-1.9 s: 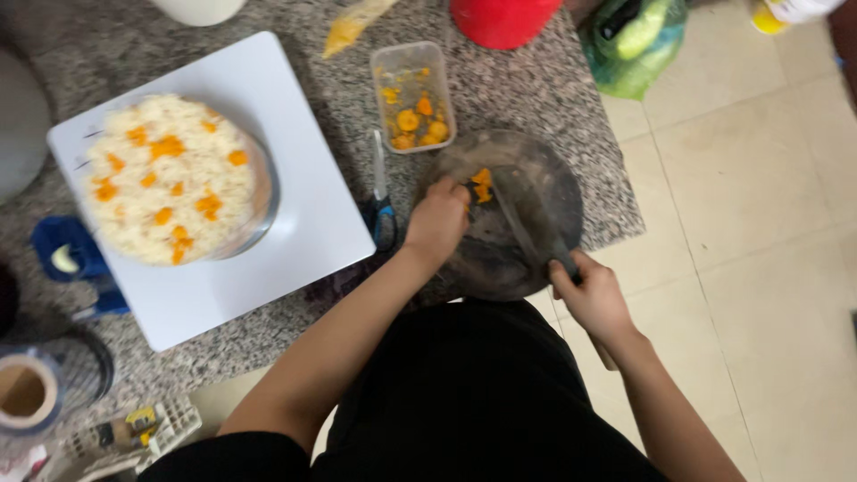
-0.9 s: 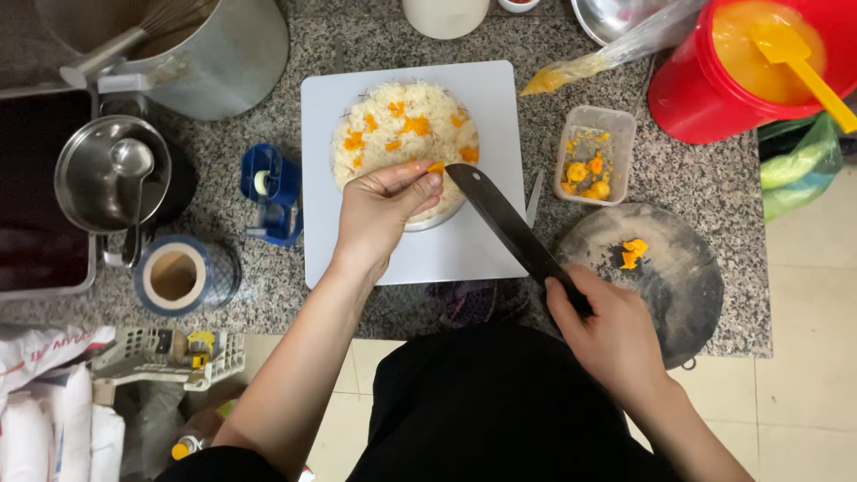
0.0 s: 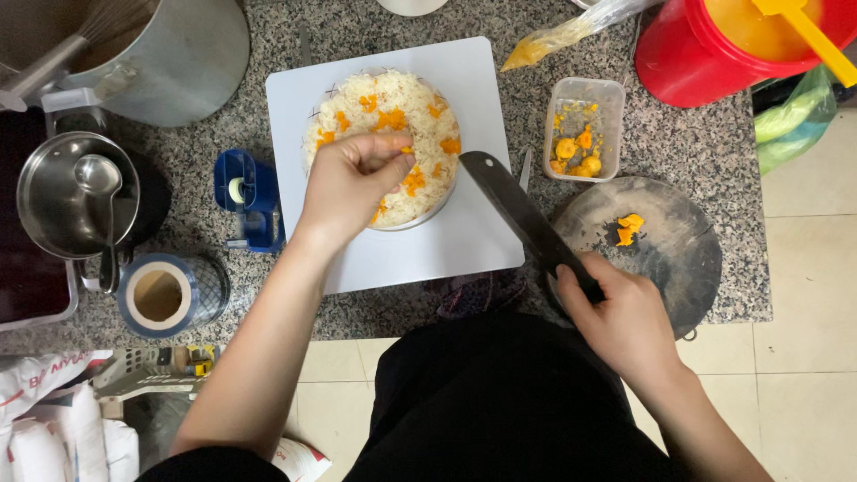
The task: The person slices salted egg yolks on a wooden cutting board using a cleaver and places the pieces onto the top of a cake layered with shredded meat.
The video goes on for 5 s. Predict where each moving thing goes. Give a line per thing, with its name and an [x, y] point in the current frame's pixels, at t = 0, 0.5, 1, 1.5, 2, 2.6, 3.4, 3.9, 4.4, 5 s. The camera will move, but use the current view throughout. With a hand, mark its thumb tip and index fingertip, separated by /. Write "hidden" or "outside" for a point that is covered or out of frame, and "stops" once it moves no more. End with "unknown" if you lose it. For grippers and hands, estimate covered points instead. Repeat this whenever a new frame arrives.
cleaver with wooden handle: [538, 236] [553, 228] [685, 252] [714, 306] [675, 301] [687, 290] [479, 236] [487, 223] [514, 220] [517, 213]
small salted egg yolk piece: [406, 150] [458, 133] stops
crumbly salted egg yolk piece: [625, 236] [625, 236] [625, 236] [625, 236] [625, 234] [607, 216] [344, 175] [360, 175] [356, 149] [387, 109]
left hand: [409, 162]/[410, 149] [408, 139]/[415, 128] [608, 282]/[611, 266] [617, 248]/[618, 225] [625, 247]/[623, 226] [609, 233]/[601, 205] [346, 194]/[345, 161] [364, 192]/[366, 161] [354, 162]/[356, 140] [386, 123]/[389, 108]
right hand: [561, 274]/[569, 276] [574, 272]/[581, 272] [682, 272]/[677, 282] [721, 329]/[718, 346] [681, 323]/[681, 337] [707, 328]/[710, 343] [511, 272]/[522, 269] [517, 263]/[531, 268] [539, 260]/[548, 265] [546, 254]/[553, 259]

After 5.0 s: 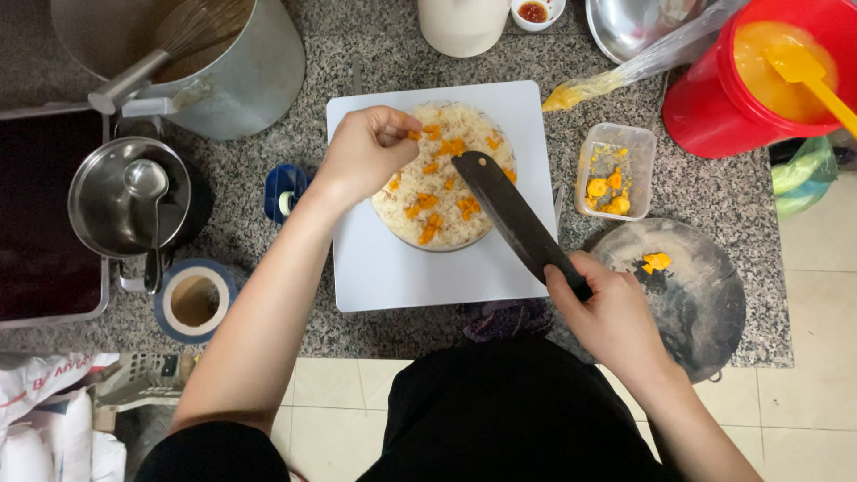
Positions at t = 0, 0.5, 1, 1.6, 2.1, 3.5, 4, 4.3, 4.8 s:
cleaver with wooden handle: [528, 236] [528, 230] [584, 224] [659, 258] [710, 351] [678, 328] [711, 351] [688, 348] [675, 342]
crumbly salted egg yolk piece: [414, 135] [412, 128] [471, 131] [492, 138] stops
salted egg yolk chunk: [656, 261] [656, 261] [656, 261] [656, 261] [656, 261] [631, 259] [628, 282] stops
left hand: [413, 147]/[416, 134] [414, 140]/[409, 123] [469, 146]/[476, 131] [575, 291]/[589, 273] [629, 283]/[631, 267] [636, 271]/[642, 243] [642, 293]/[631, 270] [633, 287]/[630, 275] [633, 282]/[628, 274]
right hand: [552, 274]/[558, 279] [552, 269]/[559, 276] [598, 260]/[603, 274] [665, 286]/[662, 299] [713, 368]/[707, 382] [695, 354]/[696, 376] [720, 385]/[715, 387] [703, 383]/[701, 363] [690, 379]/[686, 360]

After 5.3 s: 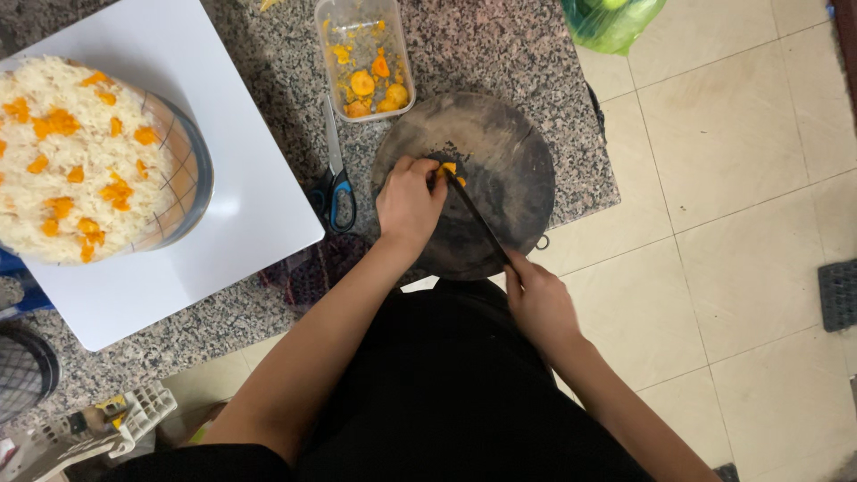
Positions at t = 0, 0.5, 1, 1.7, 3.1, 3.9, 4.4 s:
cleaver with wooden handle: [490, 236] [524, 220] [507, 178] [372, 191] [165, 294] [139, 304] [127, 290]
salted egg yolk chunk: [449, 169] [441, 181] [450, 181] [108, 212] [7, 259] [4, 275] outside
left hand: [442, 178]/[436, 171] [444, 189]/[438, 173] [453, 195]/[446, 173] [137, 226]/[137, 198] [37, 266]/[27, 227] [14, 288]/[27, 252] outside
right hand: [509, 269]/[505, 248] [533, 255]/[532, 242] [512, 213]/[508, 207] [391, 236]/[396, 244] [217, 335]/[203, 304] [194, 340]/[169, 305] [177, 323]/[126, 280]

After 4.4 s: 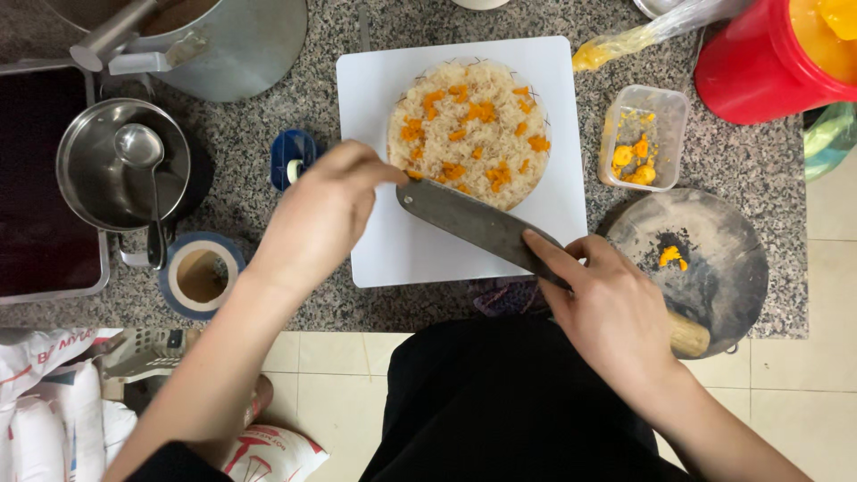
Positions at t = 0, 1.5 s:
cleaver with wooden handle: [516, 241] [638, 234]
salted egg yolk chunk: [414, 174] [433, 154]
left hand: [366, 185]/[397, 173] [494, 222]/[495, 190]
right hand: [545, 283]/[529, 233] [656, 284]/[665, 247]

